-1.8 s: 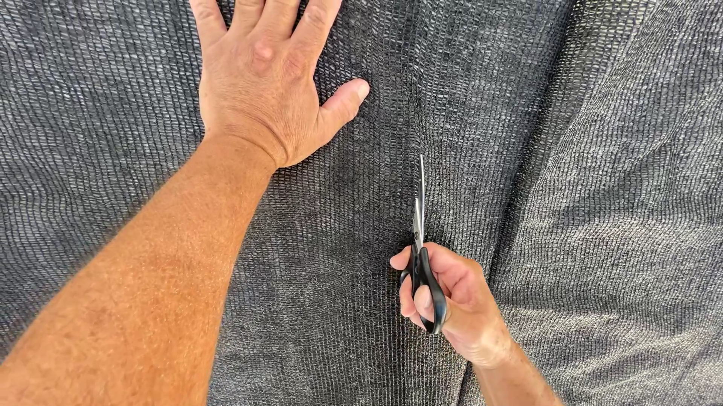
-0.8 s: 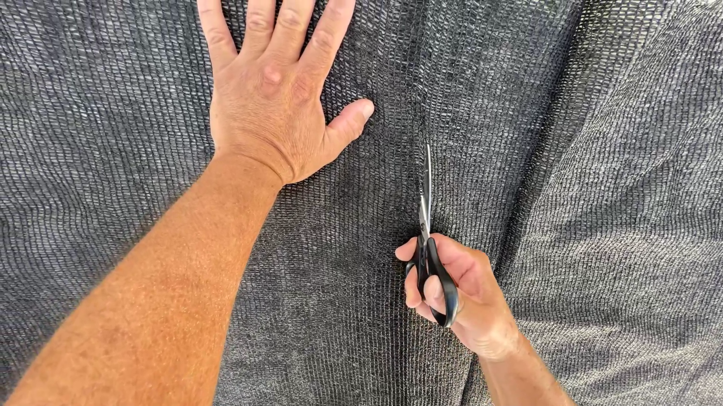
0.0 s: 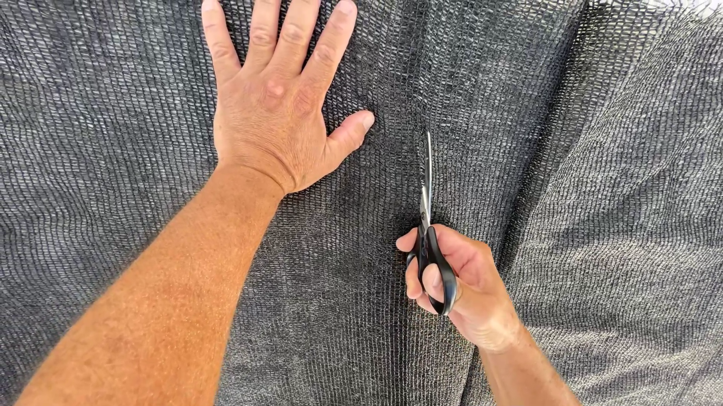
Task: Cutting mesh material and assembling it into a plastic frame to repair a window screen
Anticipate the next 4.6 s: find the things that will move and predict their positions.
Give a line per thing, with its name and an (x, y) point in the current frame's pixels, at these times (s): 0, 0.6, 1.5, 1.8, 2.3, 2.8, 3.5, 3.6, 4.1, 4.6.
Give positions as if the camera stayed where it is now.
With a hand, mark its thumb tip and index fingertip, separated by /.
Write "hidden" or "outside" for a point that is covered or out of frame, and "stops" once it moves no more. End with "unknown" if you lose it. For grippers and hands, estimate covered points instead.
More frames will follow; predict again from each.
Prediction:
black-handled scissors: (427, 231) (427, 215) (429, 188) (430, 176) (432, 156) (431, 140) (432, 116) (433, 115) (434, 91) (437, 72)
right hand: (427, 273)/(398, 247) (424, 259)/(398, 234) (425, 231)/(398, 209) (430, 217)/(399, 198) (429, 195)/(400, 180) (431, 179)/(398, 168) (426, 155)/(400, 148) (425, 154)/(401, 146) (426, 130)/(400, 127) (427, 111)/(401, 111)

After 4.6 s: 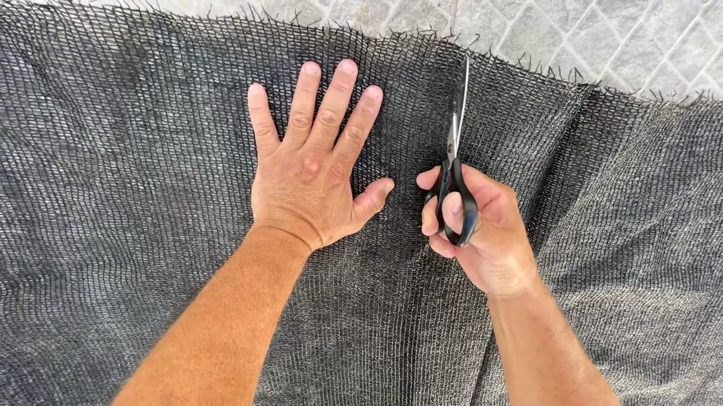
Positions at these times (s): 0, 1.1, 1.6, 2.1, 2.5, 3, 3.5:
black-handled scissors: (453, 158) (462, 127) (469, 108) (537, 155) (574, 305) (564, 298) (550, 279)
left hand: (396, 182)/(376, 89) (397, 181)/(376, 87) (398, 181)/(376, 88) (396, 182)/(377, 88) (388, 189)/(373, 95) (384, 187)/(368, 94) (382, 187)/(368, 92)
right hand: (445, 198)/(419, 183) (456, 168)/(427, 154) (461, 147)/(428, 139) (494, 205)/(493, 154) (540, 293)/(597, 284) (528, 301)/(590, 275) (524, 300)/(579, 265)

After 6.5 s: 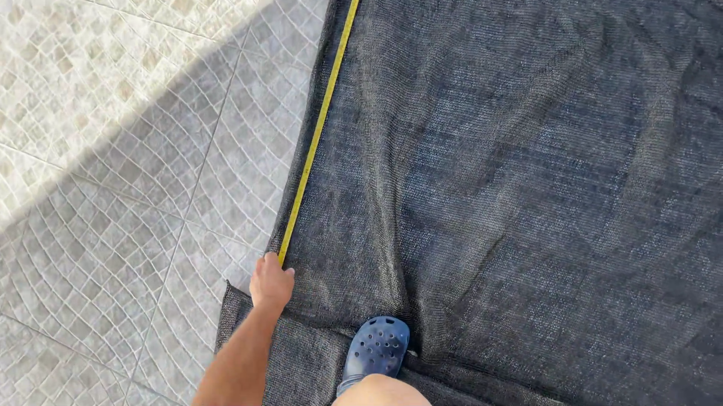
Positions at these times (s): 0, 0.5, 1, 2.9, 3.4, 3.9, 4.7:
red tape measure with yellow blade: (319, 130) (316, 119) (393, 79) hidden outside outside outside
left hand: (289, 270)/(275, 264) (286, 269)/(284, 277) (326, 256)/(324, 284) outside outside outside outside

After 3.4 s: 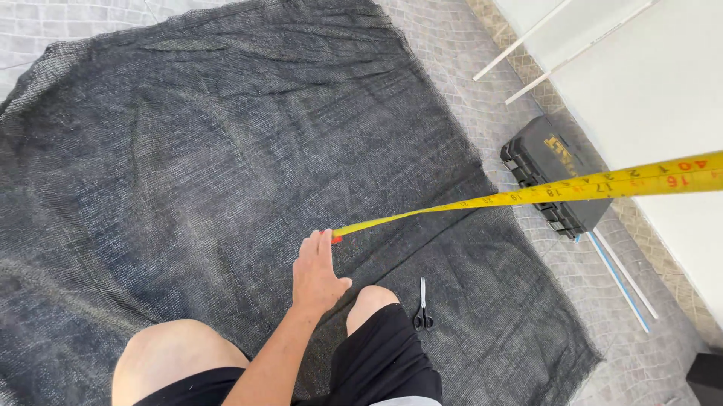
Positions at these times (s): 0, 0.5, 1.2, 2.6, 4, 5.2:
red tape measure with yellow blade: (336, 237) (323, 316) (339, 355) (368, 349) (373, 350) (382, 331)
left hand: (347, 279)/(327, 231) (329, 288)/(326, 297) (345, 340)/(345, 357) (353, 294)/(350, 298) (349, 287)/(350, 295) (364, 287)/(364, 294)

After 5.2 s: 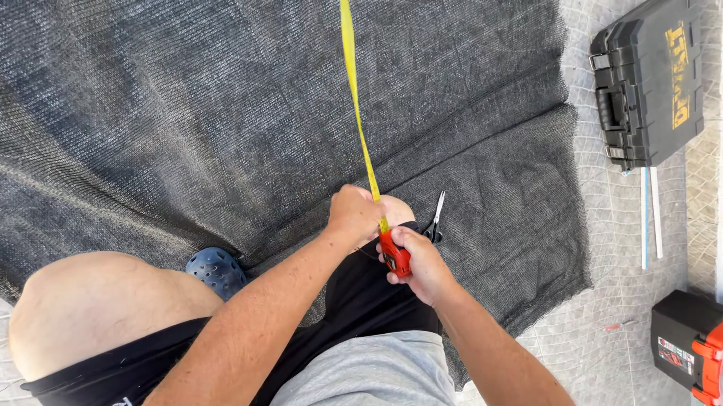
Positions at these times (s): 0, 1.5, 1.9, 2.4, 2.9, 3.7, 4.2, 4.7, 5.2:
red tape measure with yellow blade: (394, 254) (415, 272) (417, 270) (418, 263) (412, 245) (401, 229) (435, 192) (448, 194) (346, 217)
left hand: (381, 202)/(380, 209) (352, 154)/(352, 162) (350, 138)/(348, 147) (363, 145)/(362, 160) (381, 163)/(378, 173) (393, 198)/(395, 206) (373, 200)/(370, 212) (364, 203)/(361, 207) (364, 214)/(362, 205)
right hand: (392, 234)/(382, 230) (402, 249)/(393, 245) (405, 249)/(395, 246) (407, 242)/(395, 240) (403, 223)/(392, 220) (404, 201)/(385, 197) (437, 200)/(424, 183) (439, 198)/(446, 184) (436, 206)/(434, 207)

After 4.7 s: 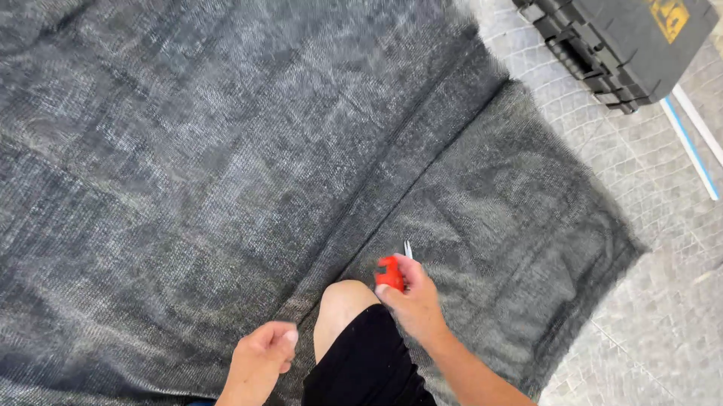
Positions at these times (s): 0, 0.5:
red tape measure with yellow blade: (390, 275) (262, 381)
left hand: (293, 334)/(299, 330) (279, 372)/(284, 347)
right hand: (376, 290)/(387, 259) (395, 274)/(395, 273)

